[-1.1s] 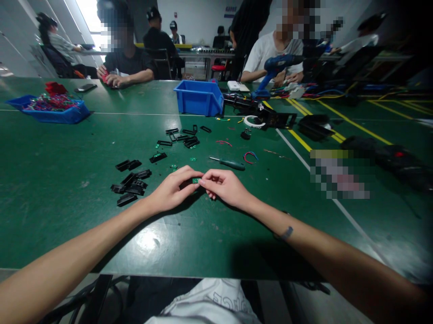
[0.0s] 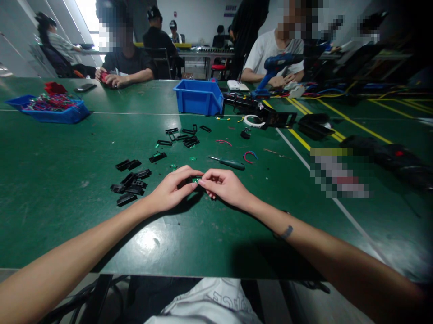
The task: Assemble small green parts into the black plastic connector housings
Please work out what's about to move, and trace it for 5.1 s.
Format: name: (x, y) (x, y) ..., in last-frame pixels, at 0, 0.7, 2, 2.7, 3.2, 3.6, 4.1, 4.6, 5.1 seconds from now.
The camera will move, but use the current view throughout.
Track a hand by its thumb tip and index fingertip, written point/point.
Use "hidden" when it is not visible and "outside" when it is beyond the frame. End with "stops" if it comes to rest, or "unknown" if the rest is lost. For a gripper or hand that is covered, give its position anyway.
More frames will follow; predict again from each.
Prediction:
black plastic connector housing: (200, 180) (199, 177) (202, 171) (201, 175) stops
small green circuit part: (196, 181) (196, 178) (205, 171) (205, 174) stops
left hand: (198, 185)/(205, 177) (197, 183)/(203, 175) (173, 156)/(178, 169) (187, 180)/(186, 180) (189, 189)/(186, 188) (188, 188)/(187, 187) (181, 174)/(176, 181) (185, 171)/(191, 166) (189, 179)/(195, 173)
right hand: (199, 183)/(203, 187) (201, 177)/(205, 183) (208, 169)/(208, 174) stops

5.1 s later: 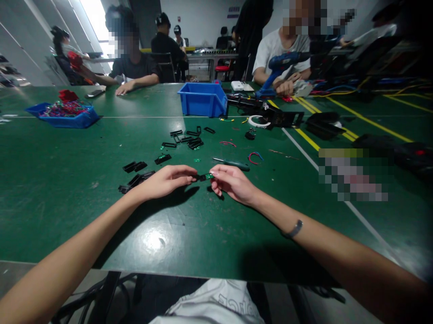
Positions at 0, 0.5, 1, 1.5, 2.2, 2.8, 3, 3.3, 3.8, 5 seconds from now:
small green circuit part: (194, 176) (191, 174) (197, 178) (194, 175) (204, 183) (204, 182) (204, 182) (204, 182) (205, 182) (203, 186)
left hand: (193, 180)/(199, 174) (193, 179)/(200, 170) (196, 184)/(202, 174) (196, 174)/(198, 172) (203, 181)/(197, 189) (203, 180)/(195, 189) (203, 180)/(195, 188) (203, 180)/(195, 188) (203, 181)/(197, 188) (204, 190)/(197, 191)
right hand: (212, 173)/(212, 177) (212, 172)/(211, 176) (211, 173)/(211, 177) (210, 172)/(210, 177) (206, 177)/(206, 182) (206, 179)/(206, 182) (205, 181)/(206, 181) (204, 184)/(206, 181) (203, 187)/(204, 182) (203, 192)/(203, 187)

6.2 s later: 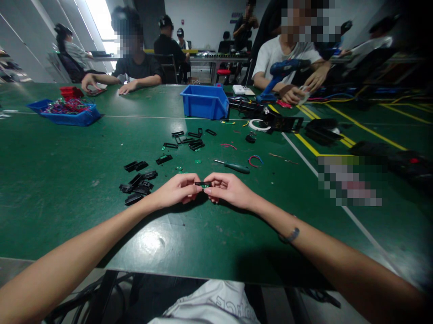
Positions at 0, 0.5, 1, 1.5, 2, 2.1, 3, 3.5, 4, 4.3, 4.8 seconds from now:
left hand: (204, 189)/(198, 192) (205, 188)/(198, 193) (205, 187)/(199, 193) (205, 188)/(200, 193) (205, 188)/(200, 192) (205, 187)/(200, 193) (204, 186)/(200, 193) (201, 177)/(198, 193) (200, 176)/(198, 194) (200, 178)/(197, 196) (204, 187)/(203, 191)
right hand: (204, 191)/(204, 188) (204, 191)/(204, 188) (204, 191)/(204, 188) (205, 192)/(203, 189) (206, 191)/(205, 188) (206, 190)/(205, 187) (206, 189)/(206, 188) (206, 187)/(205, 189) (205, 188)/(204, 187) (208, 187)/(204, 185) (208, 181)/(205, 181)

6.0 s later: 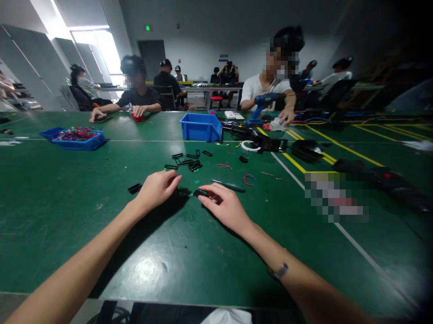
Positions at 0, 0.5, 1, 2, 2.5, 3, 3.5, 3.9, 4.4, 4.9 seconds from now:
black plastic connector housing: (201, 193) (205, 192) (210, 185) (210, 191) stops
black plastic cover frame: (171, 167) (182, 170) (197, 174) (207, 185) (208, 187) stops
right hand: (201, 198)/(197, 191) (206, 196)/(201, 190) (210, 188)/(211, 180) (215, 186)/(214, 181) (212, 188)/(211, 185) (212, 189)/(211, 183) (212, 189)/(213, 183) (211, 190)/(213, 184) (211, 189)/(213, 184) (214, 183)/(213, 185)

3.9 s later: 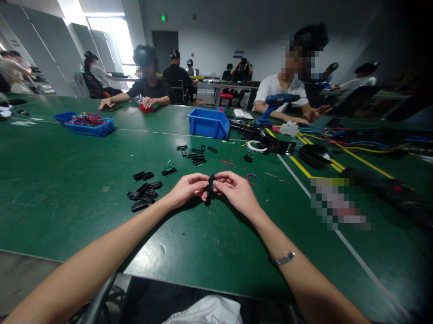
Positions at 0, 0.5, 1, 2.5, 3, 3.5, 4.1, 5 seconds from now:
black plastic connector housing: (211, 184) (211, 184) (213, 183) (211, 183) (211, 182) (210, 183) (207, 185) (183, 172)
black plastic cover frame: (211, 182) (211, 181) (213, 181) (211, 181) (211, 180) (210, 181) (208, 183) (183, 170)
left hand: (209, 184)/(211, 181) (209, 184)/(212, 182) (211, 187)/(213, 183) (207, 179)/(208, 180) (206, 177)/(208, 180) (212, 188)/(212, 181) (214, 191)/(215, 185) (186, 174)/(186, 170)

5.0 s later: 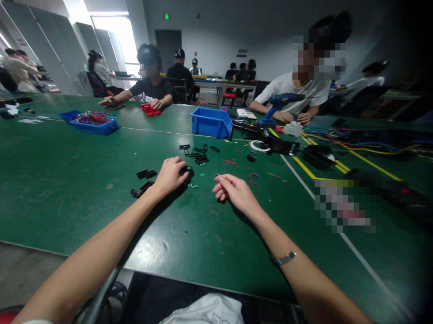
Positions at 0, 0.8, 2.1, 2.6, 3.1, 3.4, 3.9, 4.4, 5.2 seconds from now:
black plastic connector housing: (186, 170) (185, 171) (181, 167) (181, 168) (170, 171) stops
black plastic cover frame: (186, 168) (185, 170) (181, 166) (181, 167) (171, 170) stops
left hand: (189, 172)/(189, 169) (186, 174)/(184, 172) (183, 169)/(184, 165) (181, 171)/(187, 164) (173, 172)/(178, 163) (170, 165)/(173, 160) (147, 169)/(150, 168) (142, 168)/(145, 167) (154, 154)/(150, 157)
right hand: (218, 177)/(215, 182) (217, 179)/(213, 184) (212, 191)/(209, 195) stops

